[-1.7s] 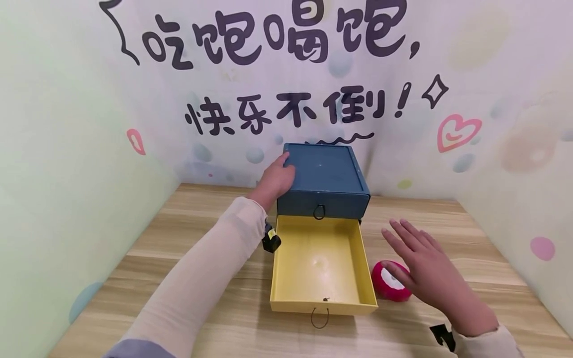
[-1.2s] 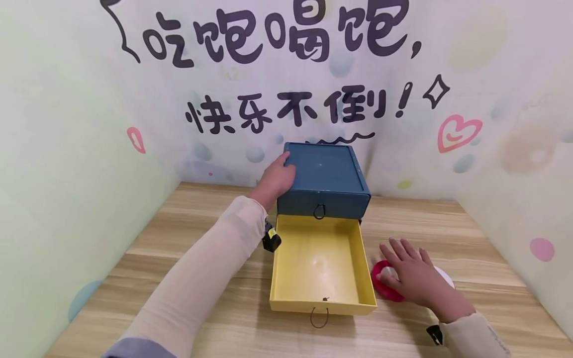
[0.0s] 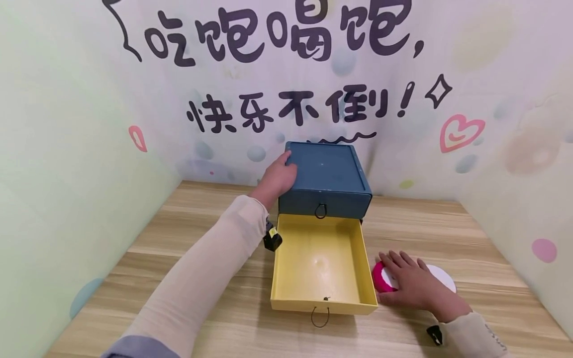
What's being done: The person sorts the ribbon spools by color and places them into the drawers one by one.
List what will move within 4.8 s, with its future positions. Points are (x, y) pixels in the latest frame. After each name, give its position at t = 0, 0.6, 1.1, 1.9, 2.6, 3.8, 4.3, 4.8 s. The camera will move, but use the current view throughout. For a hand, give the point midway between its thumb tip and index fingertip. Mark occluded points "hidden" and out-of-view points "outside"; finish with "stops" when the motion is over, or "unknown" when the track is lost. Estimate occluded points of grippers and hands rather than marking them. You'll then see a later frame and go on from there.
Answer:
pink ribbon spool: (391, 277) (391, 277) (391, 277) (392, 265) (392, 258) (386, 250) (382, 245) (366, 248)
right hand: (375, 276) (378, 278) (380, 277) (383, 264) (383, 257) (377, 251) (374, 249) (357, 251)

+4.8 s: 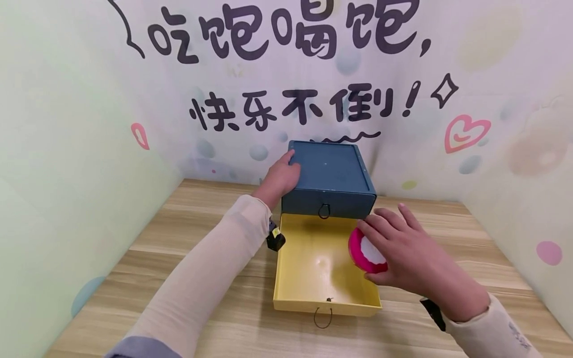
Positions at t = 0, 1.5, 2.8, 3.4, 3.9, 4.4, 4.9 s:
pink ribbon spool: (371, 249) (334, 255) (325, 252) stops
right hand: (362, 252) (328, 260) (317, 256) (318, 257) (320, 259) (305, 286) (310, 269)

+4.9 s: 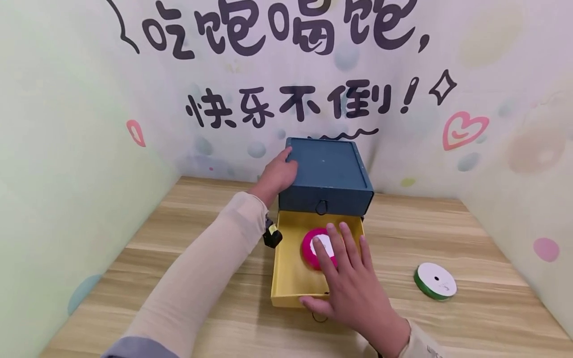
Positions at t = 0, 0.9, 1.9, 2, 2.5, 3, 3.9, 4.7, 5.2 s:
yellow drawer with loop handle: (322, 261) (320, 239) (318, 221) stops
right hand: (307, 267) (311, 222) (310, 205) (310, 204) (312, 202) (315, 200) (336, 213) (332, 245) (317, 252)

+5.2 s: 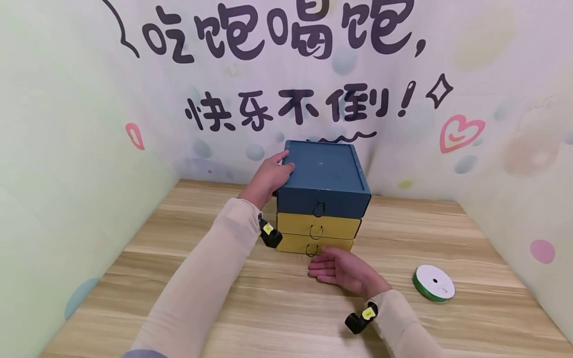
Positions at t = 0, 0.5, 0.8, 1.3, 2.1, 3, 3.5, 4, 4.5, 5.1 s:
yellow drawer with loop handle: (313, 245) (313, 245) (313, 245) (315, 243) (314, 245) (314, 251) (314, 253) (313, 256) (315, 261) (315, 265)
right hand: (316, 255) (308, 253) (306, 254) (306, 252) (306, 257) (306, 268) (306, 275) (306, 281) (306, 294) (308, 305)

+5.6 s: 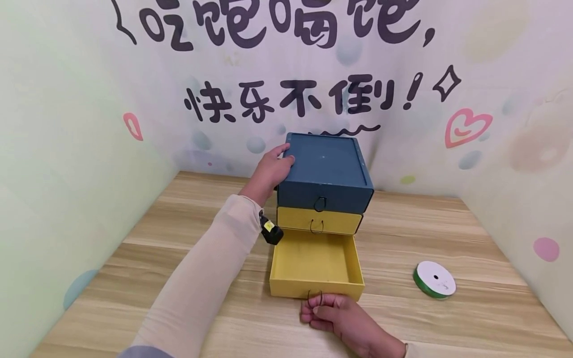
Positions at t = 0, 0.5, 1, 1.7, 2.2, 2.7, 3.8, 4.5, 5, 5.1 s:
yellow drawer with loop handle: (316, 265) (316, 268) (316, 271) (316, 274) stops
right hand: (307, 308) (307, 316) (306, 322) (307, 328) (308, 330) (320, 340) (343, 282) (397, 247) (414, 254) (417, 257)

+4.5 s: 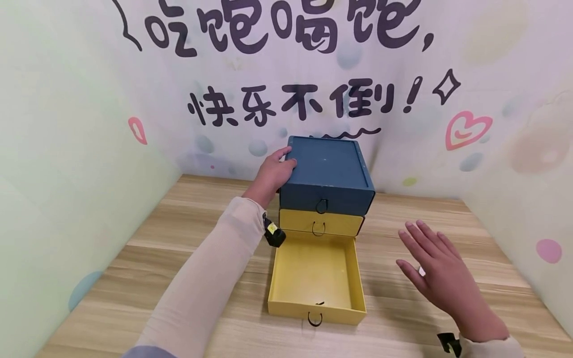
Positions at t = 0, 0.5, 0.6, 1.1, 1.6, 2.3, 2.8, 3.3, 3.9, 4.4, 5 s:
green ribbon spool: (435, 281) (435, 281) (435, 281) (435, 281) (434, 280) (435, 280) (434, 275) (426, 267) (409, 263) (386, 259) (359, 259)
right hand: (397, 248) (415, 256) (418, 259) (424, 271) (423, 280) (423, 279) (421, 275) (414, 268) (394, 263) (373, 259) (346, 261)

